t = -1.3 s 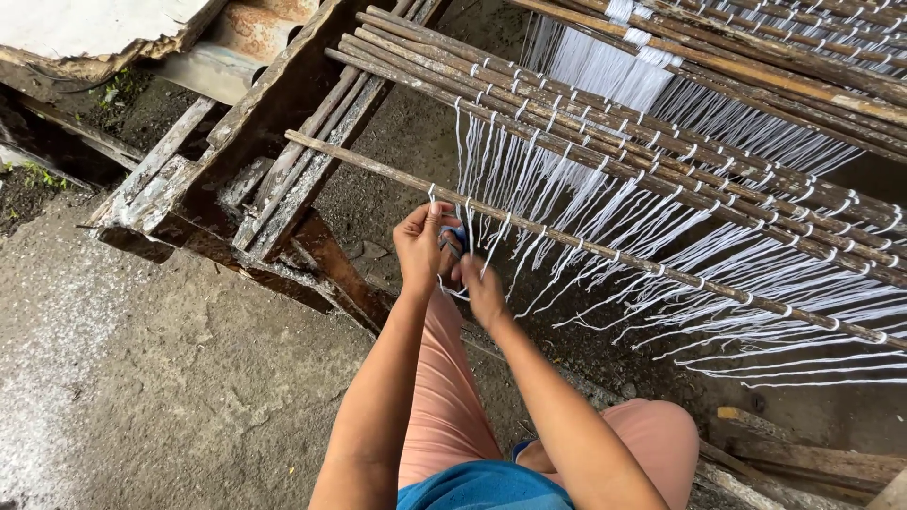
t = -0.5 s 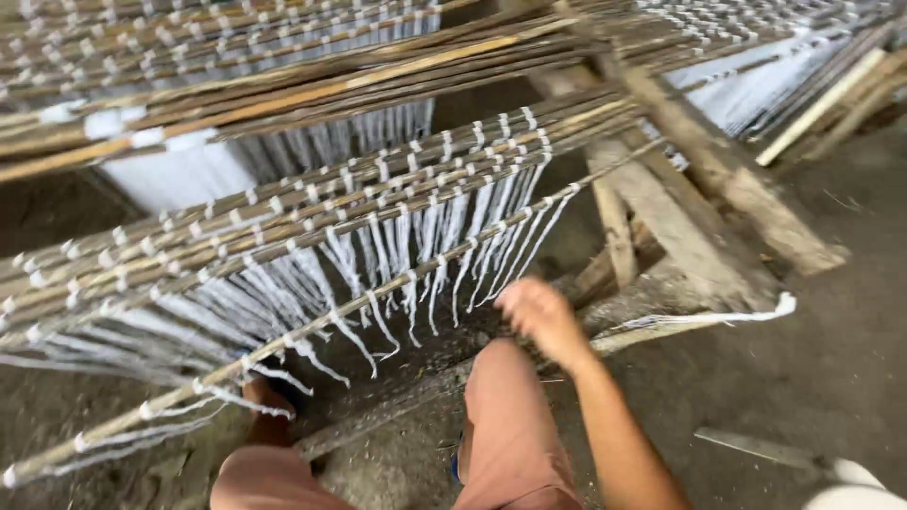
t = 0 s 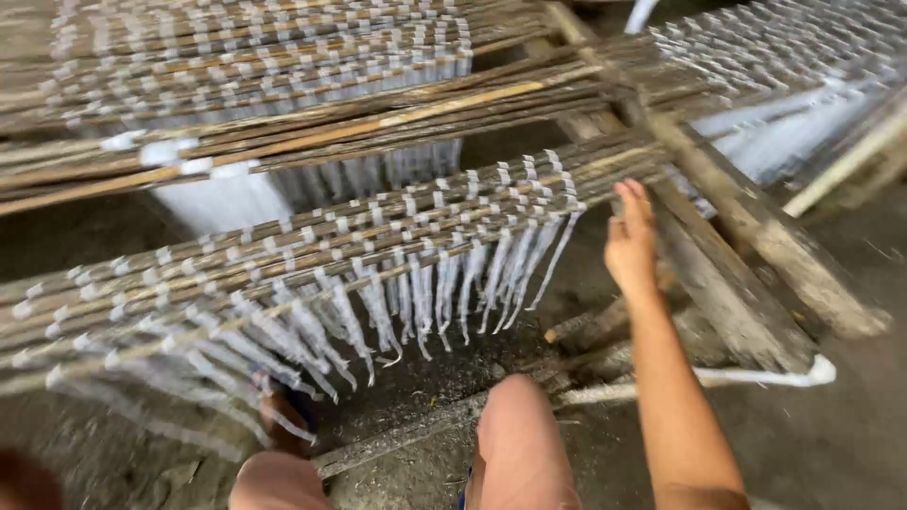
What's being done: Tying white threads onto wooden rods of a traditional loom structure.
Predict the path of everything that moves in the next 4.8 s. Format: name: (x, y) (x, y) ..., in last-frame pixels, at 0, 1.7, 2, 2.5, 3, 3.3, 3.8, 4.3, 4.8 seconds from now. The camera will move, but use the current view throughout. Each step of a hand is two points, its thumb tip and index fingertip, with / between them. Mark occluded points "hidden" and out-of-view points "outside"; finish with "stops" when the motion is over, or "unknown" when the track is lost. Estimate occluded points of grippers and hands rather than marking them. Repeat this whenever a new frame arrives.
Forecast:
wooden rod with spaced white threads: (323, 293) (346, 272) stops
light brown wooden rod: (312, 136) hidden (362, 278) (353, 300) (361, 296) (359, 292) (370, 302) stops
bundle of white threads: (198, 173) hidden (296, 447) (289, 388) (374, 359) (349, 355) (341, 356) (336, 356) (330, 357)
left hand: (22, 436)/(14, 442) outside (253, 326)/(287, 317) (249, 334)/(285, 355) (350, 319)/(386, 327) (349, 334)/(338, 330) (342, 344)/(345, 341) (338, 351)/(341, 349) (333, 352)/(337, 352)

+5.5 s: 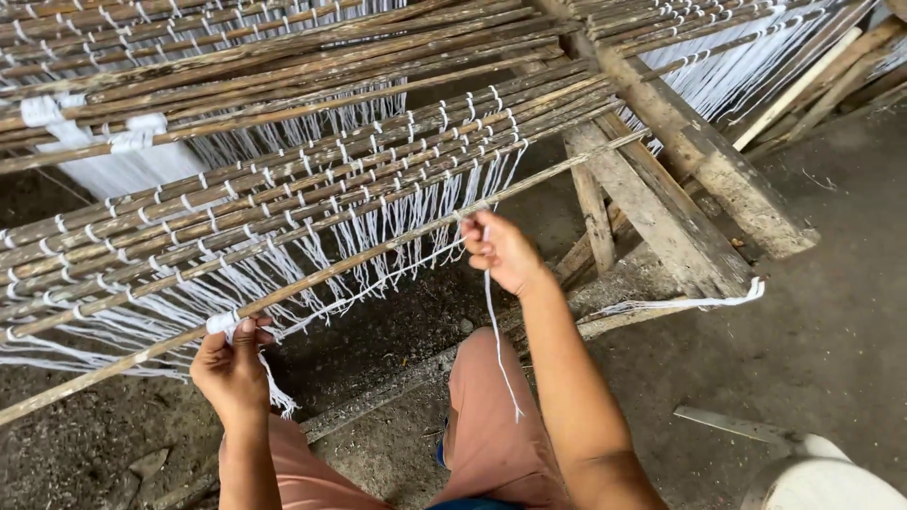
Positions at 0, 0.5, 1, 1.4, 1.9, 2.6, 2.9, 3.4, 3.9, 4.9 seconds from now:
bundle of white threads: (241, 340) (239, 330) (239, 320) (223, 320) (206, 328) (219, 328) (237, 322) (257, 324) (248, 329) (234, 337)
left hand: (249, 321)/(257, 327) (250, 314)/(257, 315) (246, 328)/(260, 316) (226, 344)/(248, 330) (221, 339)/(241, 324) (222, 346)/(245, 322) (247, 334)/(252, 334) (260, 327)/(267, 323) (248, 323)/(258, 321) (244, 326)/(246, 331)
right hand: (474, 214)/(461, 224) (521, 191)/(520, 197) (526, 192)/(524, 197) (530, 179)/(525, 202) (511, 198)/(508, 219) (535, 188)/(533, 200) (511, 225)/(496, 236) (310, 319)/(308, 321) (301, 292)/(294, 291) (388, 250)/(376, 260)

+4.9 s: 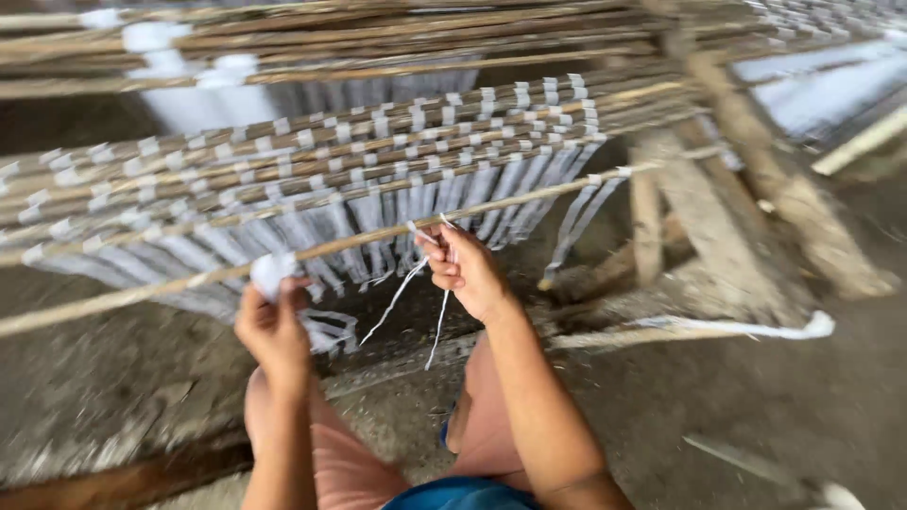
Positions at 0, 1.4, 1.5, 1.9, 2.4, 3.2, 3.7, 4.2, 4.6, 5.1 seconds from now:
bundle of white threads: (281, 286) (296, 271) (296, 269) (293, 270) (296, 273) (294, 275) (284, 281) (279, 280) (292, 283) (293, 276)
left hand: (291, 277)/(292, 283) (293, 276)/(301, 274) (296, 276)/(303, 273) (292, 277)/(306, 284) (300, 279)/(302, 274) (295, 276)/(308, 275) (288, 277)/(300, 276) (286, 277)/(301, 280) (304, 278)/(319, 291) (291, 285)/(310, 278)
right hand: (439, 226)/(425, 235) (335, 269)/(329, 261) (312, 263)/(311, 253) (342, 245)/(342, 235) (311, 264)/(311, 257) (329, 252)/(328, 251) (409, 230)/(396, 243) (487, 208)/(469, 225) (429, 282)/(423, 297) (426, 345)/(452, 319)

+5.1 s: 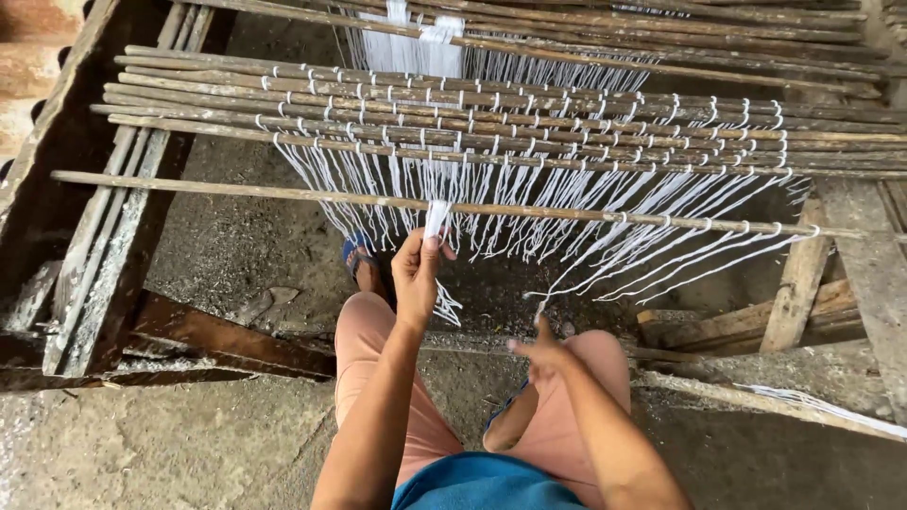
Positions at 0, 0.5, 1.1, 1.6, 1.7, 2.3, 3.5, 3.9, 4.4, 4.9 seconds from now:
bundle of white threads: (437, 227) (437, 225) (432, 228) (395, 226) (394, 226) (396, 229) (406, 226) (399, 229) (398, 231) (406, 224)
left hand: (434, 233)/(449, 233) (434, 230)/(440, 234) (431, 230)/(439, 236) (400, 223)/(408, 229) (405, 224)/(414, 231) (397, 228)/(407, 232) (405, 236)/(406, 237) (404, 233)/(406, 237) (403, 234)/(407, 239) (408, 233)/(413, 233)
right hand: (510, 334)/(540, 320) (453, 225)/(453, 214) (448, 230)/(456, 226) (517, 227)/(505, 221) (528, 227)/(507, 227) (580, 212)/(542, 224) (451, 317)/(455, 331) (515, 358)/(502, 365) (571, 273)/(575, 225) (421, 227)/(419, 219)

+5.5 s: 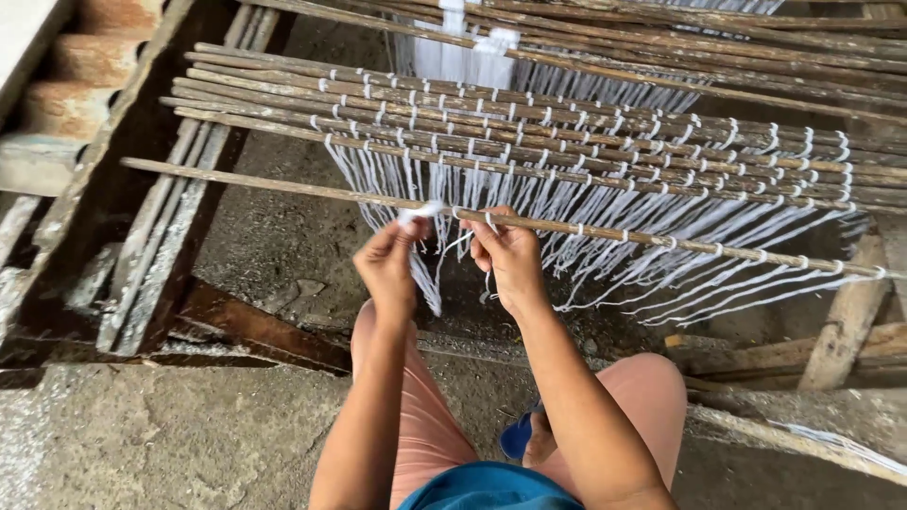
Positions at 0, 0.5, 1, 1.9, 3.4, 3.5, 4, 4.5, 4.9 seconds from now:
bundle of white threads: (417, 221) (406, 224) (408, 223) (410, 224) (390, 228) (388, 227) (394, 230) (361, 223) (368, 223)
left hand: (417, 223)/(419, 221) (414, 219)/(420, 219) (416, 227)/(419, 232) (402, 236)/(414, 244) (384, 225)/(395, 226) (382, 227)/(393, 227) (386, 238)/(397, 238) (349, 220)/(359, 220) (364, 221)/(376, 225)
right hand: (473, 222)/(472, 219) (523, 227)/(501, 238) (475, 306)/(474, 315) (517, 283)/(517, 280) (464, 224)/(459, 221) (469, 232)/(462, 234) (413, 226)/(415, 221) (448, 222)/(447, 212) (456, 230)/(429, 241)

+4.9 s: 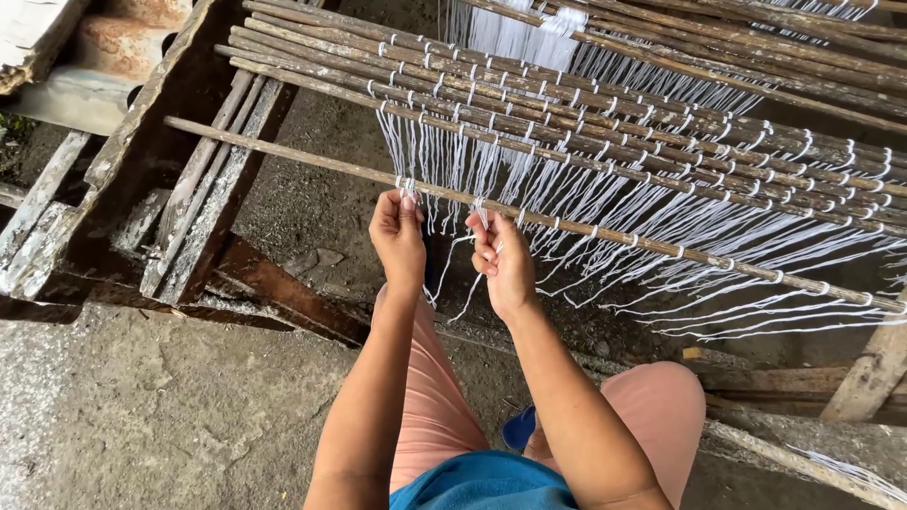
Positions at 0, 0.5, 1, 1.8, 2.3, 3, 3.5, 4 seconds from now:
bundle of white threads: (407, 197) (406, 197) (403, 204) (368, 194) (348, 182) (351, 180) (346, 193) hidden
left hand: (403, 195)/(415, 200) (403, 197)/(413, 201) (394, 214)/(405, 217) (360, 206)/(380, 207) (353, 183)/(373, 182) (359, 183)/(372, 177) (370, 200)/(400, 172) (300, 193)/(294, 147)
right hand: (497, 214)/(468, 222) (458, 286)/(461, 294) (435, 315)/(440, 324) (390, 198)/(381, 180) (430, 191)/(397, 198) (423, 312)/(426, 310) (496, 404)/(497, 399) (534, 388)/(527, 380)

